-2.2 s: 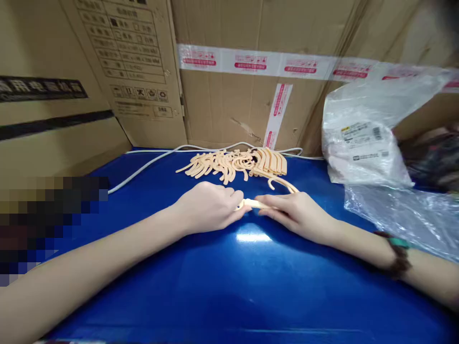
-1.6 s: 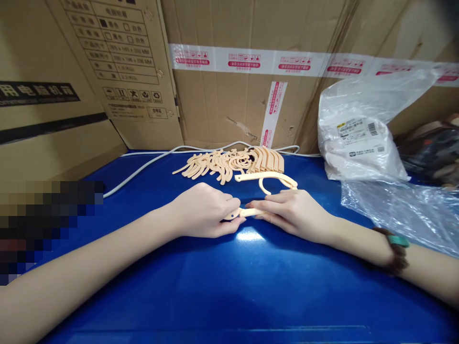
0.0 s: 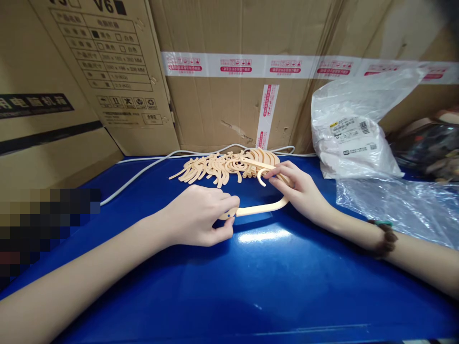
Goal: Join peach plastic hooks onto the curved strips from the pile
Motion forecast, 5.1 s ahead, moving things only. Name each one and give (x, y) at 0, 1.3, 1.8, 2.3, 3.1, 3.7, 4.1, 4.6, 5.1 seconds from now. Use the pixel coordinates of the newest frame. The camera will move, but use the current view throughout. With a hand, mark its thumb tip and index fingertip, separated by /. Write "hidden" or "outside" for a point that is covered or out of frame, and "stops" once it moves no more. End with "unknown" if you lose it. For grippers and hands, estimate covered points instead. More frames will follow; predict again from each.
peach curved plastic strip: (271, 204) (271, 203) (269, 211) (269, 214) stops
peach plastic hook: (225, 216) (213, 182) (246, 192) (250, 196) (249, 195) (252, 195) (255, 203) (257, 205) (258, 210)
left hand: (229, 216)/(225, 219) (228, 201)/(230, 201) (230, 207)/(239, 206) (229, 221)/(243, 214) (232, 223)/(245, 214) (238, 221)/(238, 217) (234, 222)/(232, 223) (234, 225)/(229, 228) (232, 224)/(232, 226)
right hand: (271, 178)/(265, 181) (268, 180)/(264, 183) (265, 188)/(261, 192) (263, 189)/(261, 193) (261, 197)/(257, 201) (263, 194)/(256, 199) (267, 187)/(260, 189) (267, 188)/(259, 192) (263, 188)/(258, 193)

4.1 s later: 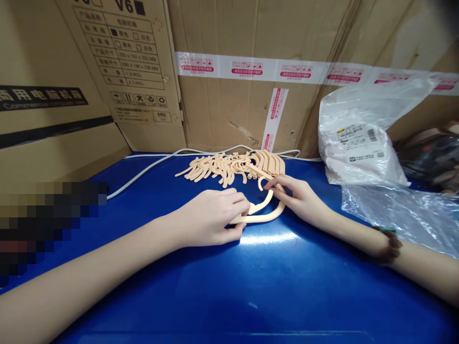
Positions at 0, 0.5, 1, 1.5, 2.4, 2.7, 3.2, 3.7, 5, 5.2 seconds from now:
peach curved plastic strip: (273, 216) (274, 217) (274, 217) (269, 220) (267, 216) (266, 213) (267, 216) (262, 219) (230, 229) (230, 231)
peach plastic hook: (261, 204) (263, 207) (264, 211) (255, 213) (248, 210) (245, 204) (246, 207) (242, 190) (243, 185) (244, 189)
left hand: (240, 222)/(237, 223) (239, 225)/(235, 227) (238, 224)/(238, 226) (241, 220)/(242, 221) (243, 203)/(241, 200) (239, 191)/(241, 194) (242, 198)/(243, 201) (248, 191)/(239, 176) (235, 195)/(235, 182) (238, 201)/(238, 186)
right hand: (273, 189)/(266, 191) (272, 190)/(264, 194) (269, 190)/(263, 194) (269, 203)/(259, 207) (269, 199)/(260, 199) (264, 202)/(260, 198) (266, 202)/(260, 202) (266, 212)/(259, 209) (265, 219)/(252, 209) (264, 221)/(250, 211)

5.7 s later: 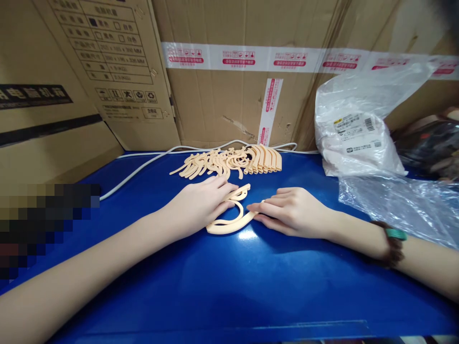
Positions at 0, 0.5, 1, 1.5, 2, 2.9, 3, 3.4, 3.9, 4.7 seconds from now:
left hand: (234, 202)/(237, 192) (236, 207)/(243, 200) (226, 204)/(228, 203) (226, 199)/(223, 203) (226, 197)/(223, 203) (228, 197)/(224, 202) (228, 197)/(224, 202) (229, 197)/(223, 203) (227, 200)/(226, 203) (227, 197)/(227, 200)
right hand: (257, 219)/(251, 212) (257, 217)/(257, 215) (262, 220)/(263, 220) (263, 182)/(256, 169) (275, 164)/(271, 152) (260, 156)/(255, 155) (255, 158)/(248, 156) (221, 166)/(220, 164) (207, 171)/(212, 168) (274, 158)/(277, 164)

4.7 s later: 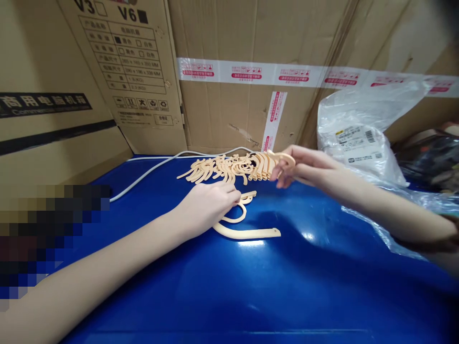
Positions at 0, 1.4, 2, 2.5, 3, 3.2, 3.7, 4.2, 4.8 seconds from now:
peach curved plastic strip: (234, 233) (254, 208) (255, 209) (256, 209) (257, 211) (257, 210) (256, 212) (258, 224) (244, 232)
peach plastic hook: (283, 159) (275, 199) (275, 202) (276, 203) (275, 206) (275, 205) (273, 206) (288, 222) (291, 226)
left hand: (234, 202)/(233, 204) (257, 210)/(249, 216) (255, 217)/(257, 220) (256, 217)/(262, 218) (256, 217)/(260, 222) (255, 216)/(262, 217) (256, 217)/(258, 224) (262, 224)/(251, 231) (248, 215)/(255, 211)
right hand: (282, 166)/(284, 172) (268, 207)/(272, 213) (271, 209)/(263, 210) (276, 209)/(267, 208) (275, 212)/(267, 205) (274, 211)/(266, 211) (272, 212)/(272, 221) (272, 227)/(284, 229) (272, 232)/(282, 230)

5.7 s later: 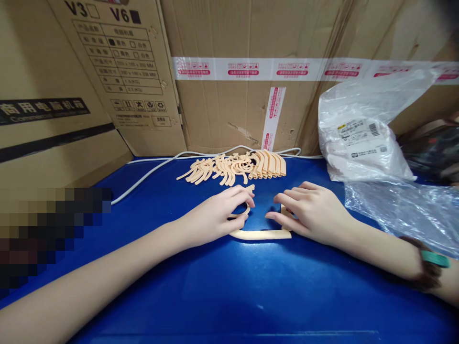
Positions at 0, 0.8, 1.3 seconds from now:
peach curved plastic strip: (245, 234) (241, 247) (242, 248)
peach plastic hook: (285, 218) (272, 244) (273, 246)
right hand: (268, 214)/(278, 209) (270, 276)/(267, 252) (271, 274)/(267, 256)

